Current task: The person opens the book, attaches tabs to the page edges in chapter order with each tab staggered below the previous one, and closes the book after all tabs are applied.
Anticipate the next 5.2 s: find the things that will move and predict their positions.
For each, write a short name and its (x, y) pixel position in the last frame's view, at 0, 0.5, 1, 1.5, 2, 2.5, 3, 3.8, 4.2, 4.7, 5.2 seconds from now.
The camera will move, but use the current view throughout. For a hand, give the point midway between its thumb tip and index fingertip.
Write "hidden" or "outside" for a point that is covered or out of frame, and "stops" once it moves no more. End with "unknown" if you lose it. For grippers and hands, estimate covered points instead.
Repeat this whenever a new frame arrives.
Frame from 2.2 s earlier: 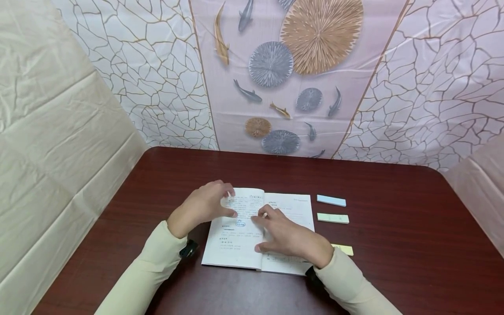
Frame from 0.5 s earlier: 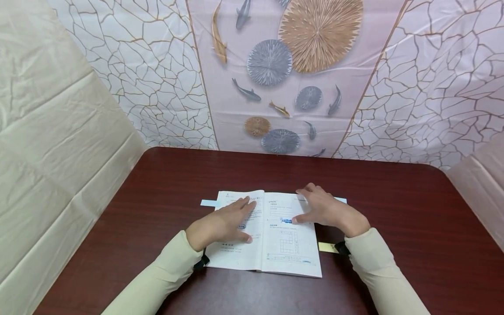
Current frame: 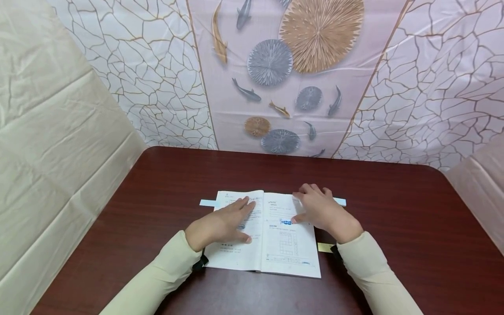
left hand: (258, 220) (258, 219) (256, 219) (252, 212) (236, 187) (230, 213) (228, 217) (258, 220) stops
right hand: (297, 207) (299, 192) (291, 184) (268, 222) (259, 230) (261, 227) (262, 232) (264, 232) (265, 231) (293, 205) (296, 207)

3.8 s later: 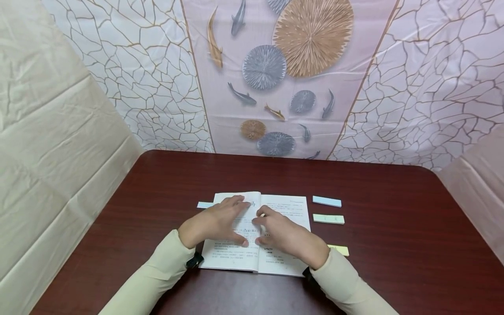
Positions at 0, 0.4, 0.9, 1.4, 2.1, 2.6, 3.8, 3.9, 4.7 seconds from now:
right hand: (260, 233) (261, 232) (288, 206) (292, 208) (292, 204) (283, 188) (255, 231) (254, 232) (255, 237)

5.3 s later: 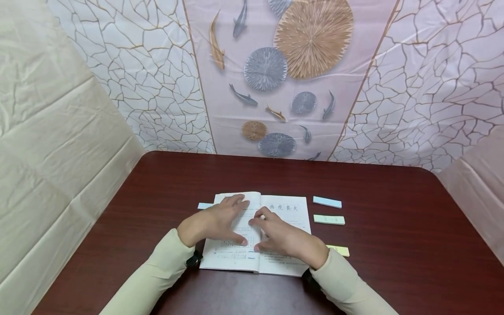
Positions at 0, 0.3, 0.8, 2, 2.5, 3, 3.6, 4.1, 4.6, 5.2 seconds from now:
left hand: (253, 219) (254, 222) (254, 223) (254, 223) (253, 223) (245, 207) (227, 204) (223, 217) (241, 217) (254, 222)
right hand: (258, 235) (258, 236) (275, 214) (292, 211) (289, 186) (264, 224) (256, 232) (255, 234) (256, 235) (260, 241)

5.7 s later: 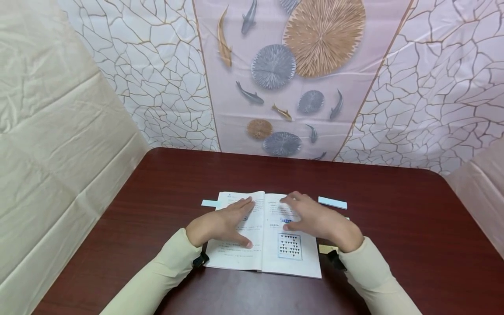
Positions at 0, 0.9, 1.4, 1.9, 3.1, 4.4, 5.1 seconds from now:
right hand: (286, 215) (298, 209) (296, 208) (296, 204) (260, 228) (261, 230) (304, 210)

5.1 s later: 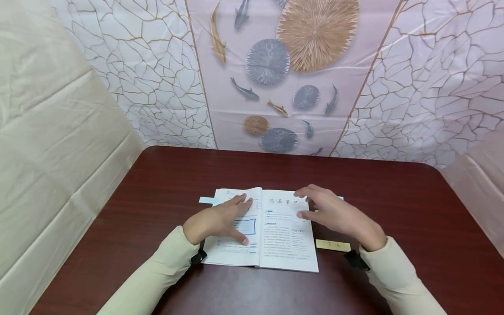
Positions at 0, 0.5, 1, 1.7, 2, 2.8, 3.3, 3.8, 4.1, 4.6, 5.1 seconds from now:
green sticky tab pad: hidden (330, 215) (330, 215) (299, 213) (283, 222) (282, 229) stops
right hand: (300, 205) (327, 215) (333, 215) (303, 215) (287, 223) (292, 228) (298, 229) (300, 226) (298, 225) (287, 229) (279, 224)

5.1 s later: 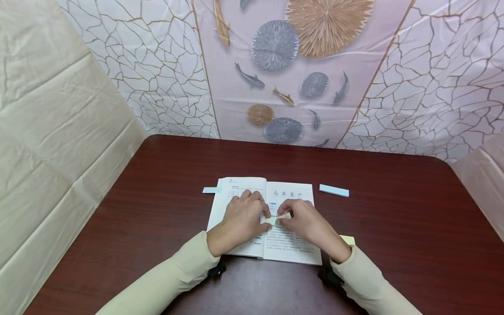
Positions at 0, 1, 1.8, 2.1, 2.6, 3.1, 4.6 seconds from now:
single green sticky tab: (283, 218) (278, 220) (281, 220) (283, 219) (311, 207) (319, 212) (320, 214)
right hand: (283, 218) (281, 222) (285, 221) (289, 219) (316, 209) (321, 214) (323, 216)

